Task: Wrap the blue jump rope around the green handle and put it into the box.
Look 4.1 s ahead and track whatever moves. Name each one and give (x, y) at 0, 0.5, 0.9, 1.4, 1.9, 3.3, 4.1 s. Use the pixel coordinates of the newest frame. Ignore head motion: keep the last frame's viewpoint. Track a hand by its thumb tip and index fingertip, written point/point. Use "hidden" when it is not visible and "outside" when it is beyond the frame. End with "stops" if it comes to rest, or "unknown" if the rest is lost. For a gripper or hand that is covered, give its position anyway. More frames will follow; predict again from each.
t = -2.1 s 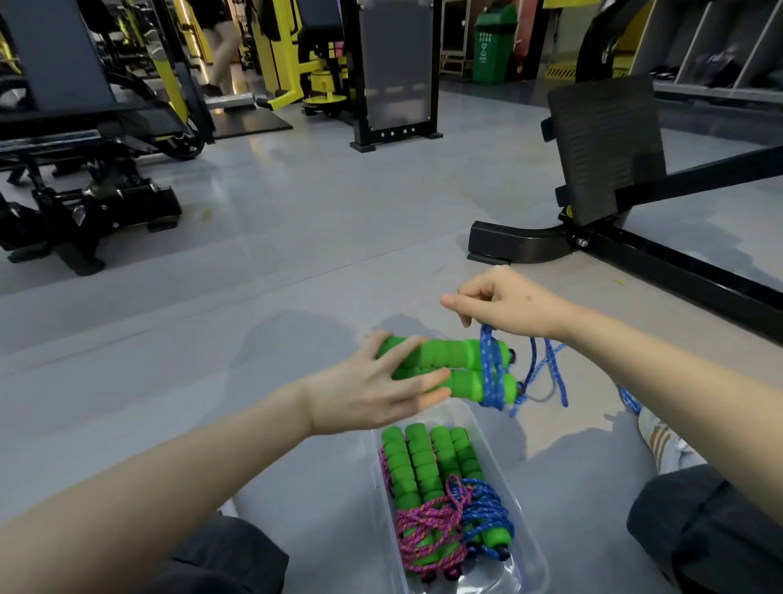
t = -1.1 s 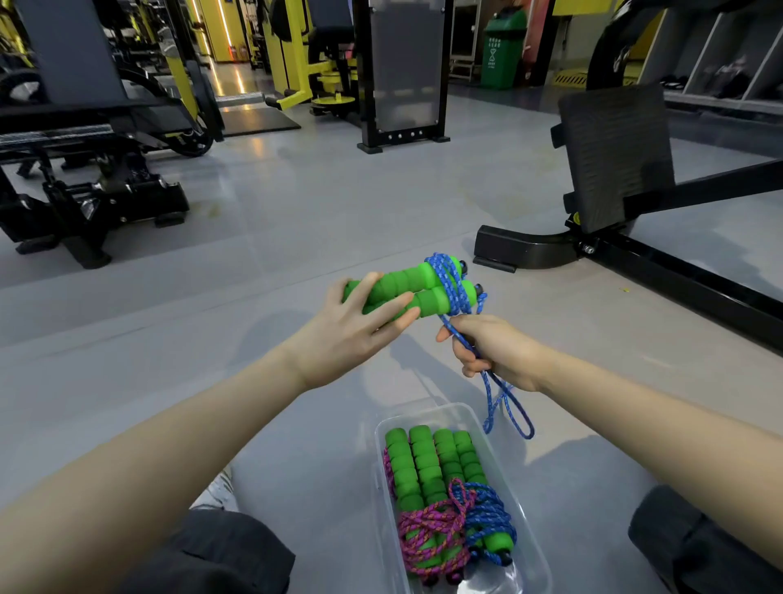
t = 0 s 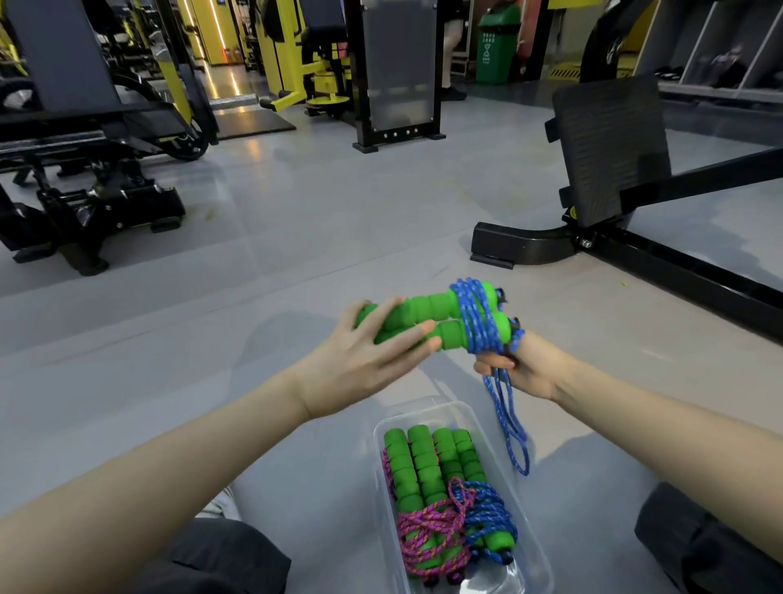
blue jump rope with green handles: (445, 320) (400, 308) (403, 321) (497, 363) (422, 289) (486, 306) (428, 294)
left hand: (396, 341)/(430, 328) (357, 335)/(391, 315) (354, 350)/(396, 326) (445, 378)/(479, 369) (375, 314)/(408, 297) (426, 335)/(466, 316) (383, 335)/(417, 304)
right hand: (469, 332)/(471, 337) (442, 324)/(462, 353) (455, 327)/(481, 346) (480, 283)/(509, 317) (466, 312)/(457, 336) (493, 298)/(487, 311) (477, 315)/(476, 302)

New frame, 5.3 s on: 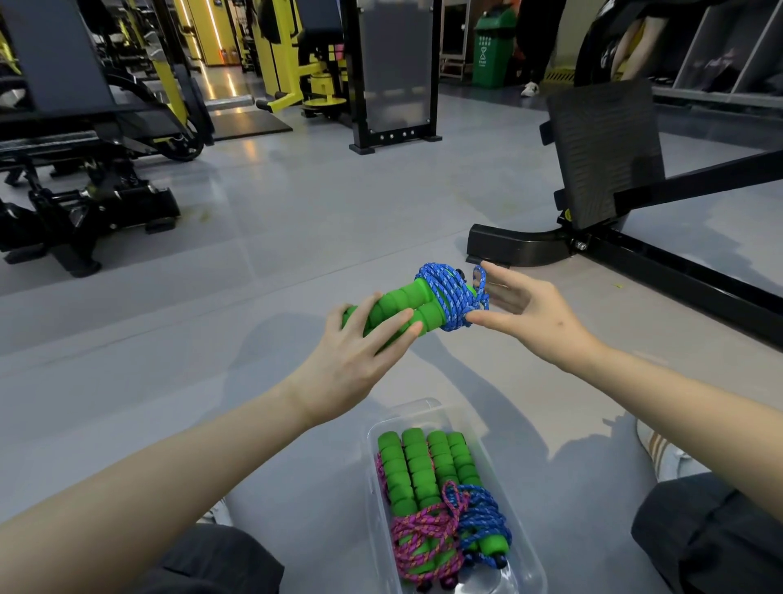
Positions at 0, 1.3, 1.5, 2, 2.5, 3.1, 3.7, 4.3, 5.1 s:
blue jump rope with green handles: (420, 306) (429, 411) (447, 445) (459, 471) (463, 481) (478, 504) (477, 501) (472, 512) (462, 505)
left hand: (369, 339)/(409, 313) (398, 449)/(421, 428) (441, 498)/(448, 479) (492, 543)/(493, 529) (510, 570)/(496, 558) (441, 471)/(441, 457) (462, 470)/(435, 442) (454, 472)/(435, 454) (448, 464)/(436, 444)
right hand: (467, 318)/(476, 263) (472, 422)/(451, 368) (496, 423)/(446, 391) (494, 435)/(450, 432) (507, 440)/(446, 432) (495, 450)/(452, 446) (486, 456)/(457, 444) (469, 475)/(454, 421) (459, 475)/(454, 428)

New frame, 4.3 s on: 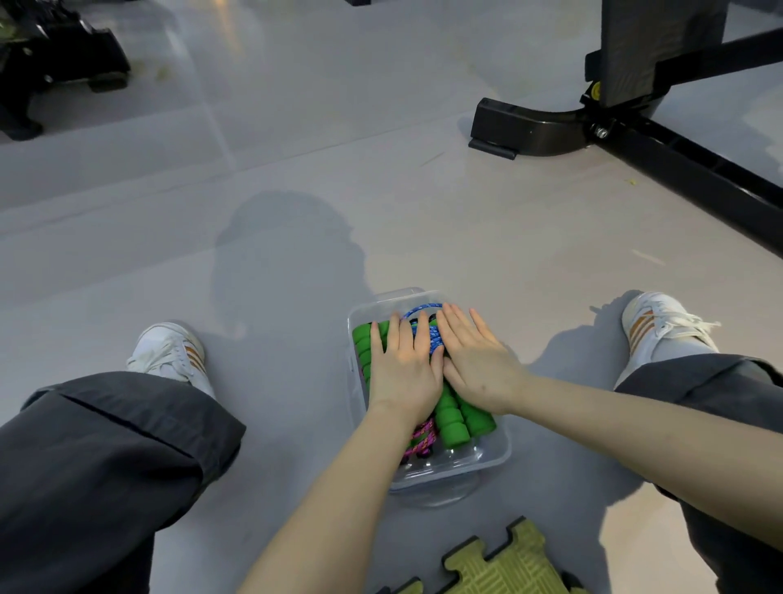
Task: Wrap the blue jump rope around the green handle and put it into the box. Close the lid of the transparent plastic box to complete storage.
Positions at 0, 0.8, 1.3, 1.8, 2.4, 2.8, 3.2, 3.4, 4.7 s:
blue jump rope with green handles: (448, 386) (438, 379) (436, 377) (424, 364) (273, 388) (288, 387) (295, 372) (307, 370) (351, 338)
transparent plastic box: (427, 393) (427, 393) (422, 396) (409, 386) (279, 405) (283, 402) (285, 399) (285, 399) (329, 377)
clear lid with blue rim: hidden hidden (426, 405) (426, 405) (426, 405) (426, 405) (429, 402) (431, 405) (335, 365)
left hand: (433, 352)/(416, 337) (428, 344)/(417, 328) (417, 361)/(400, 345) (411, 327)/(386, 300) (285, 366)/(251, 335) (327, 366)/(307, 318) (336, 356)/(312, 313) (346, 362)/(319, 330) (294, 356)/(276, 349)
right hand: (448, 354)/(438, 305) (439, 353)/(437, 312) (431, 356)/(446, 315) (418, 349)/(442, 309) (298, 372)/(307, 332) (357, 357)/(343, 333) (398, 322)/(384, 296) (405, 317)/(394, 304) (309, 431)/(323, 423)

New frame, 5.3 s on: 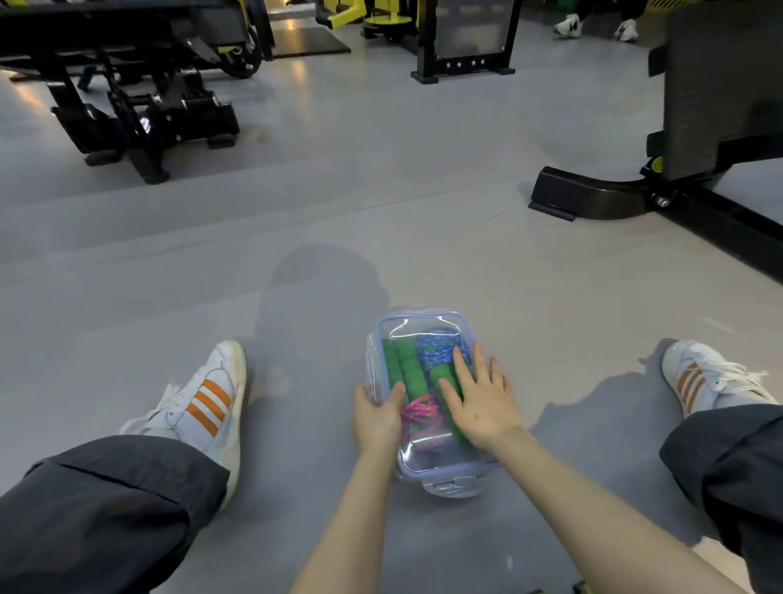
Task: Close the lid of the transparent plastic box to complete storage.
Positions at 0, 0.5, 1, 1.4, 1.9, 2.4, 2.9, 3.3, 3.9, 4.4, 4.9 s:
transparent plastic box: (432, 403) (428, 403) (429, 403) (433, 400) (436, 401) (428, 399) (430, 395) (424, 356) (420, 350) (428, 380) (438, 374)
clear lid with blue rim: (432, 396) (427, 397) (428, 396) (433, 395) (435, 399) (425, 391) (421, 384) (417, 348) (415, 345) (426, 374) (436, 368)
left hand: (399, 388)/(383, 387) (377, 367)/(375, 390) (383, 365)/(373, 374) (391, 369)/(373, 364) (426, 375)/(411, 347) (447, 369)/(417, 336) (530, 416)/(481, 358) (464, 426)/(449, 381) (456, 409)/(443, 371) (417, 359)/(416, 331) (422, 356)/(421, 326)
right hand: (443, 378)/(457, 346) (432, 380)/(448, 348) (440, 376)/(450, 346) (442, 372)/(459, 338) (446, 367)/(453, 332) (481, 381)/(484, 369) (540, 396)/(521, 370) (479, 429)/(472, 389) (466, 391)/(453, 367) (453, 412)/(457, 397) (433, 453)/(459, 399)

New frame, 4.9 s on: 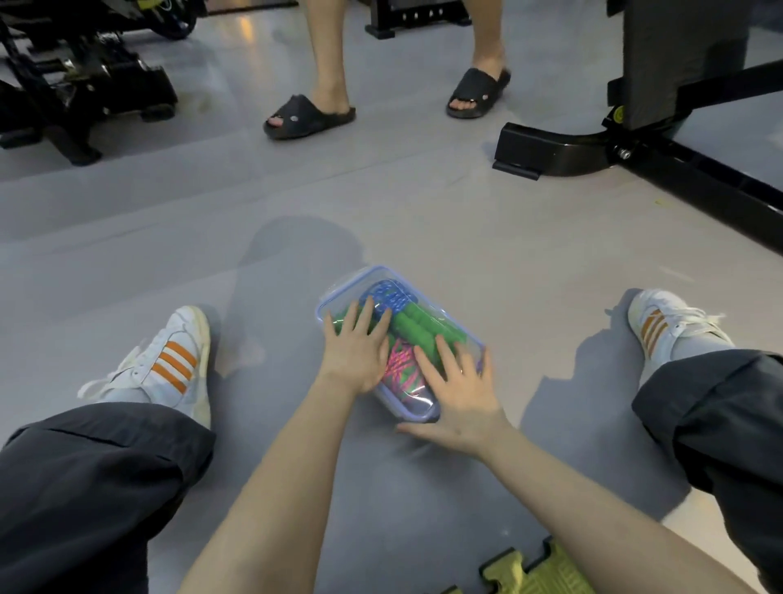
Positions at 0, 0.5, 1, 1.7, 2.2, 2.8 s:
transparent plastic box: (403, 349) (430, 345) (423, 340) (421, 335) (424, 359) (439, 353)
clear lid with blue rim: (403, 342) (430, 338) (423, 329) (421, 328) (425, 349) (439, 346)
left hand: (385, 332)/(383, 300) (415, 356)/(416, 348) (423, 385)/(412, 357) (433, 397)/(408, 360) (430, 367)/(410, 334) (474, 393)/(426, 325)
right hand: (399, 429)/(427, 371) (469, 341)/(480, 331) (444, 352)/(449, 329) (444, 396)/(465, 360) (446, 385)/(461, 349) (478, 398)/(473, 322)

